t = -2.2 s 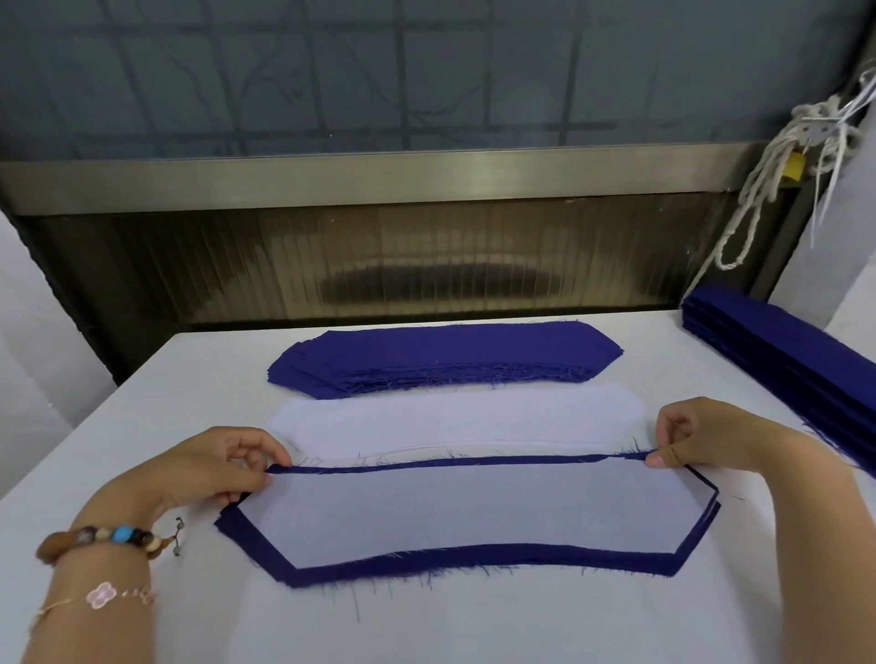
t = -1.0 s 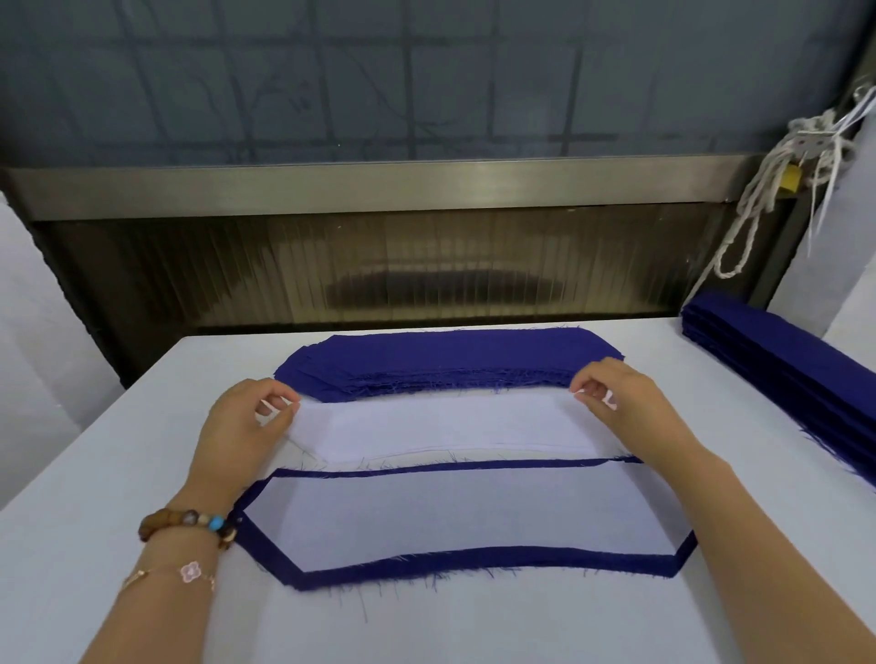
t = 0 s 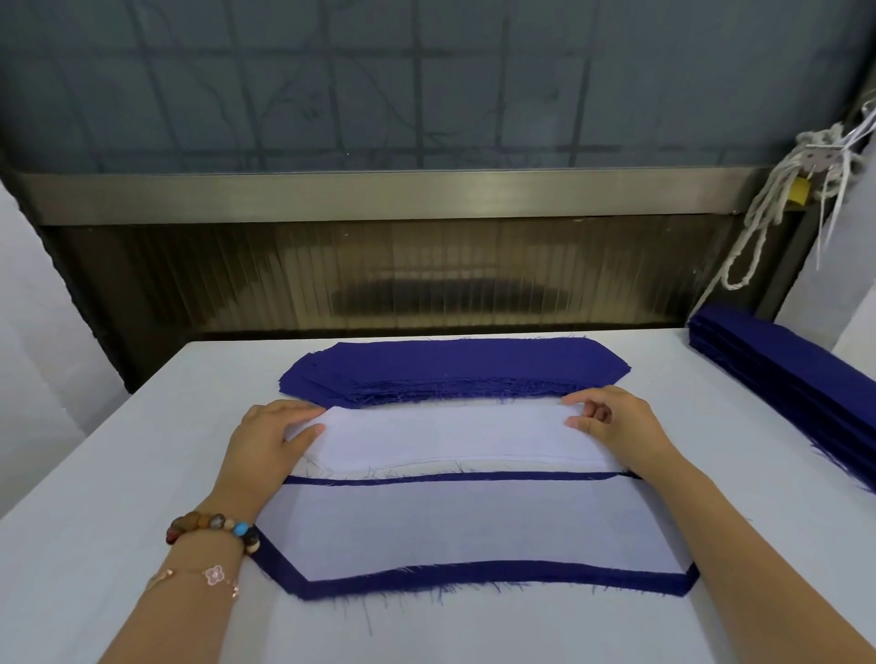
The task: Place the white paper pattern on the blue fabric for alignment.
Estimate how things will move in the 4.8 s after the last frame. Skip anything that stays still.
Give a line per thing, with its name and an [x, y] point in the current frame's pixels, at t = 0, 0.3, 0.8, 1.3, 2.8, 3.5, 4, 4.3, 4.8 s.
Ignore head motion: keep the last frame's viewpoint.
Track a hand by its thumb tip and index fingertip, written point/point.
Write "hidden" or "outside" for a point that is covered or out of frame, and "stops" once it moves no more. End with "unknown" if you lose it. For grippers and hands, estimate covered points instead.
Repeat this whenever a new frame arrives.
white paper pattern: [465, 431] [465, 431] [465, 431] [465, 432] [464, 431] [468, 428] [466, 410] [465, 424] [474, 479]
left hand: [315, 428]/[319, 409] [316, 429]/[317, 424] [319, 428]/[312, 429] [326, 425]/[321, 421] [318, 428]/[314, 431] [313, 415]/[317, 401] [297, 397]/[293, 386] [289, 415]/[286, 412] [288, 477]/[281, 470]
right hand: [567, 418]/[564, 399] [568, 419]/[563, 400] [569, 419]/[561, 402] [567, 420]/[563, 414] [581, 418]/[597, 405] [625, 404]/[639, 398] [632, 381]/[632, 386] [634, 395]/[637, 406] [649, 442]/[654, 442]

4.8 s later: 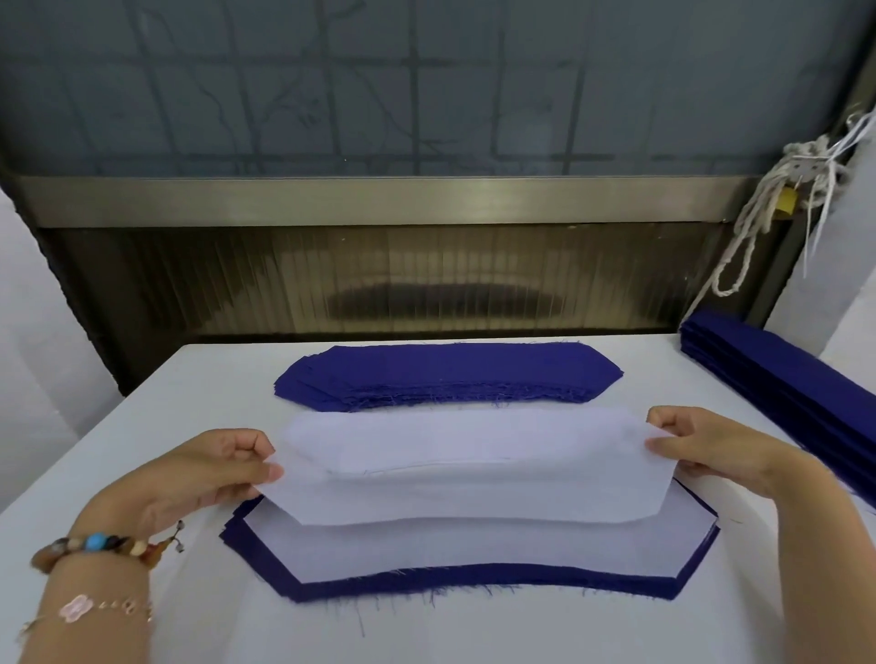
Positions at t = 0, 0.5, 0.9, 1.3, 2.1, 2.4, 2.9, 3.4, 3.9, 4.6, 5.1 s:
white paper pattern: [468, 482] [469, 514] [471, 516] [471, 524] [472, 526] [472, 526] [472, 525] [470, 525] [467, 521] [481, 530] [481, 530]
left hand: [282, 479]/[275, 472] [287, 494]/[291, 485] [284, 504]/[288, 484] [292, 516]/[290, 490] [283, 503]/[276, 505] [264, 508]/[267, 500] [341, 457]/[358, 479] [335, 474]/[329, 504] [338, 497]/[315, 489] [339, 383]/[350, 384] [360, 360]/[355, 371]
right hand: [641, 446]/[646, 446] [639, 465]/[664, 469] [652, 482]/[668, 483] [643, 492]/[669, 488] [642, 497]/[664, 482] [644, 498]/[672, 484] [570, 452]/[577, 462] [585, 477]/[606, 498] [594, 506]/[611, 492] [517, 388]/[513, 390] [440, 361]/[443, 361]

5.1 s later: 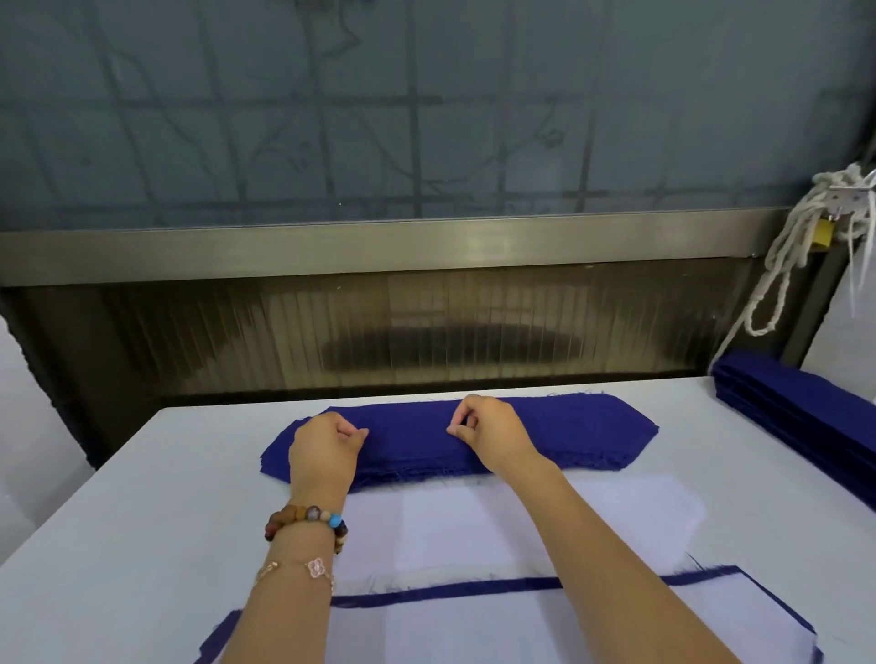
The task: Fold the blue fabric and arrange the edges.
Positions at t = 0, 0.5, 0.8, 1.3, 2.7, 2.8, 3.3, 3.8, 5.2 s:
left hand: [360, 425]/[354, 438] [358, 428]/[343, 414] [345, 422]/[312, 409] [341, 426]/[309, 409] [310, 419]/[313, 421] [317, 418]/[318, 424] [316, 409]/[317, 412] [315, 404]/[304, 394] [336, 408]/[332, 422]
right hand: [451, 423]/[455, 422] [451, 421]/[454, 395] [445, 423]/[454, 394] [449, 421]/[452, 394] [452, 420]/[452, 395] [453, 420]/[451, 396] [431, 437]/[435, 411] [433, 434]/[435, 410] [519, 412]/[533, 398]

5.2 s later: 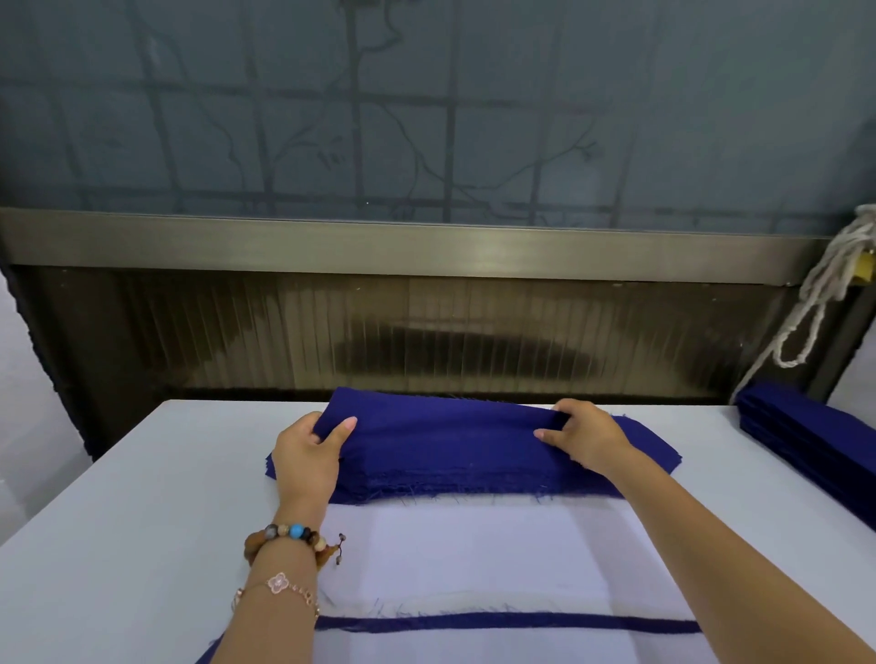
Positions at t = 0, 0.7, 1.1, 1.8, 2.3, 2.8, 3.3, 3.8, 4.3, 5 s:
blue fabric piece: [472, 433] [479, 444] [485, 442] [491, 481] [496, 600] [501, 640] [507, 641] [505, 642] stops
left hand: [347, 412]/[342, 427] [343, 416]/[319, 402] [340, 420]/[345, 409] [294, 476]/[313, 448] [227, 607]/[269, 565] outside/[273, 620] outside/[273, 610] outside/[259, 601] outside/[247, 606] outside/[282, 620]
right hand: [535, 429]/[549, 415] [641, 424]/[648, 429] [652, 423]/[648, 429] [688, 469]/[680, 472] [761, 587]/[758, 607] [788, 650]/[778, 658] [790, 639]/outside [814, 645]/[810, 641] [803, 650]/[812, 614] [763, 660]/[753, 657]

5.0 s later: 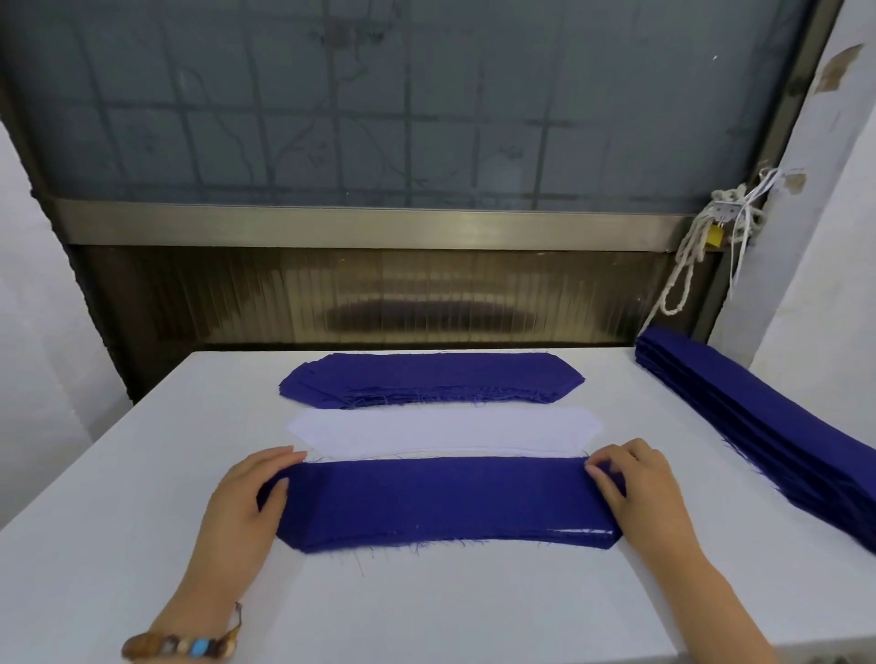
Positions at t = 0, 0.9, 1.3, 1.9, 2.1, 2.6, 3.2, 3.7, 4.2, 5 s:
left hand: [277, 485]/[303, 458] [317, 476]/[334, 474] [364, 373]/[375, 362] [376, 367]/[379, 363] [374, 368]/[377, 359] [346, 365]/[308, 361] [329, 361]/[327, 363] [355, 357]/[344, 343] [323, 345]/[335, 347] [324, 353]/[330, 353]
right hand: [595, 472]/[590, 471] [574, 463]/[574, 466] [473, 383]/[469, 386] [433, 369]/[436, 368] [433, 369]/[436, 365] [434, 365]/[434, 353] [434, 366]/[434, 357] [434, 369]/[435, 344] [434, 370]/[438, 348] [549, 365]/[564, 366]

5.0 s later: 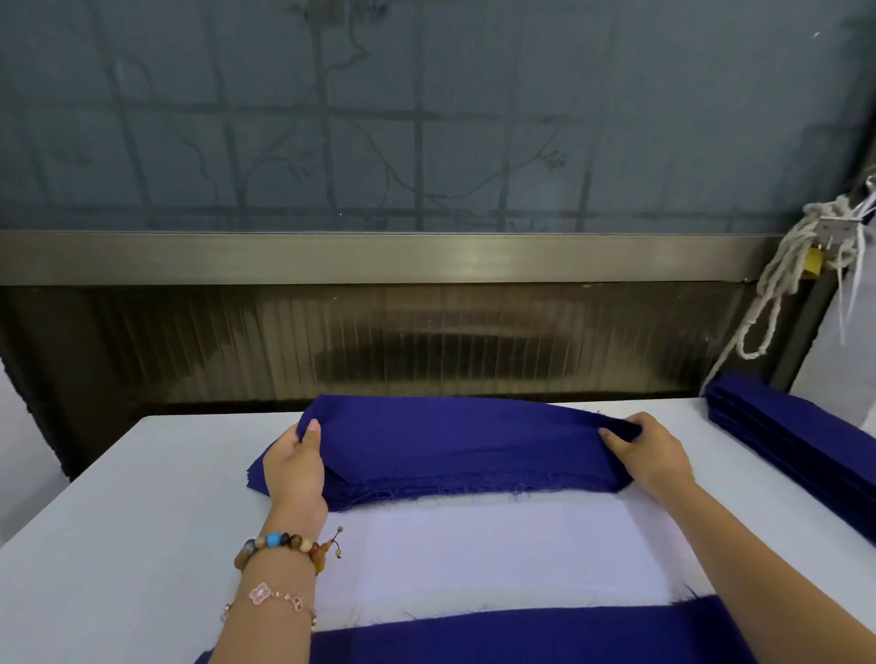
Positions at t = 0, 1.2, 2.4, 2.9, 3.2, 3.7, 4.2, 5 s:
blue fabric piece: [465, 435] [481, 437] [485, 621] outside outside outside outside outside
left hand: [308, 423]/[317, 420] [309, 432]/[311, 415] [191, 636]/[211, 621] outside outside outside/[219, 655] outside/[211, 661] outside/[208, 657]
right hand: [603, 429]/[621, 428] [648, 424]/[641, 420] [753, 579]/[743, 582] [787, 638]/[775, 650] [771, 622]/[773, 645] [767, 634]/[780, 653] [795, 654]/[764, 630] outside/[736, 613]

